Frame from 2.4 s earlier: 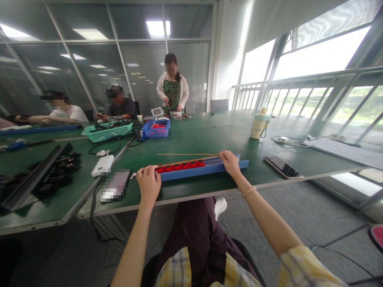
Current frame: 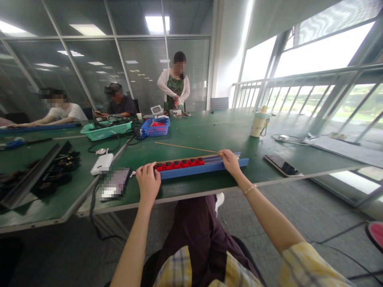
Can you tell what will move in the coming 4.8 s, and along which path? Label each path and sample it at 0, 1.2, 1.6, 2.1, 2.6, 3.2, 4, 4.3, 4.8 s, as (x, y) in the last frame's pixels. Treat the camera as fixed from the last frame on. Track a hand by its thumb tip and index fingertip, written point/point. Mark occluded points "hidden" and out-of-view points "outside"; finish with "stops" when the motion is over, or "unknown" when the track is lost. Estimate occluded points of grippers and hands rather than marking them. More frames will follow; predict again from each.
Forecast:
thin brass rod: (187, 147) (188, 147) (190, 149) (191, 144) (190, 144) (190, 144) (188, 153) (188, 156) (189, 157)

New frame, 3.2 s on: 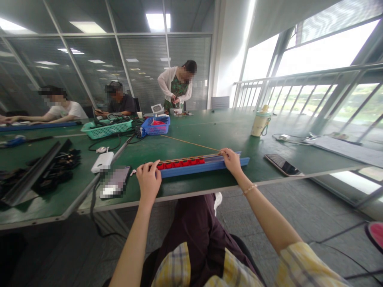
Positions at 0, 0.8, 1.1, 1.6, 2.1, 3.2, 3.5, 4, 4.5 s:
thin brass rod: (190, 143) (188, 152) (188, 155) (188, 156) stops

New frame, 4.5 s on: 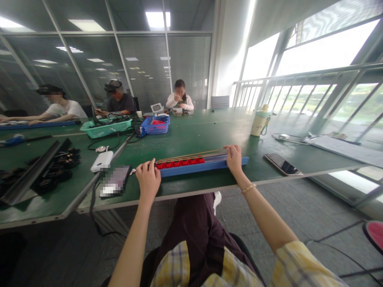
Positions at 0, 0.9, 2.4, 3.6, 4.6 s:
thin brass rod: (191, 155) (199, 147) (198, 153) stops

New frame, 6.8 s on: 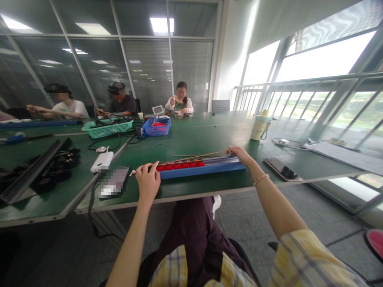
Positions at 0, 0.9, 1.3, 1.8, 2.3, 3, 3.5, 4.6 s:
thin brass rod: (195, 157) (203, 149) (202, 153) (197, 156) (196, 158) (195, 160) stops

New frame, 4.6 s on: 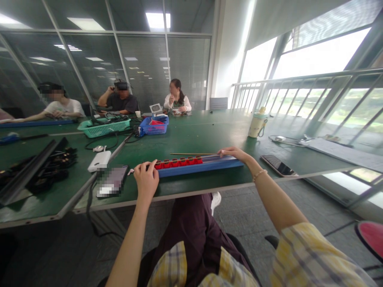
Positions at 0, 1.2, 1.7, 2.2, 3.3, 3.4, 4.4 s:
thin brass rod: (191, 158) (194, 157) (199, 154) (201, 153) stops
left hand: (154, 169)/(157, 161) (154, 169)/(156, 161) (154, 169)/(157, 162) (154, 169)/(157, 162) (139, 168)/(133, 165) (138, 167)/(132, 165) (144, 166)/(138, 163)
right hand: (222, 152)/(222, 158) (224, 149)/(224, 154) (231, 142)/(231, 149) (236, 139)/(236, 147) (230, 142)/(228, 149) (230, 142)/(228, 149) (226, 145)/(226, 151)

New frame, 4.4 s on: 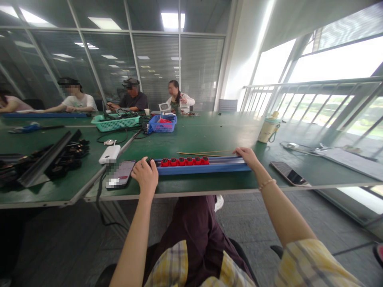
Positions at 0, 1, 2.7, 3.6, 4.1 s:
left hand: (152, 162)/(146, 158) (162, 165)/(158, 159) stops
right hand: (235, 148)/(234, 154) (231, 154)/(229, 153) (228, 156)/(228, 154) unknown

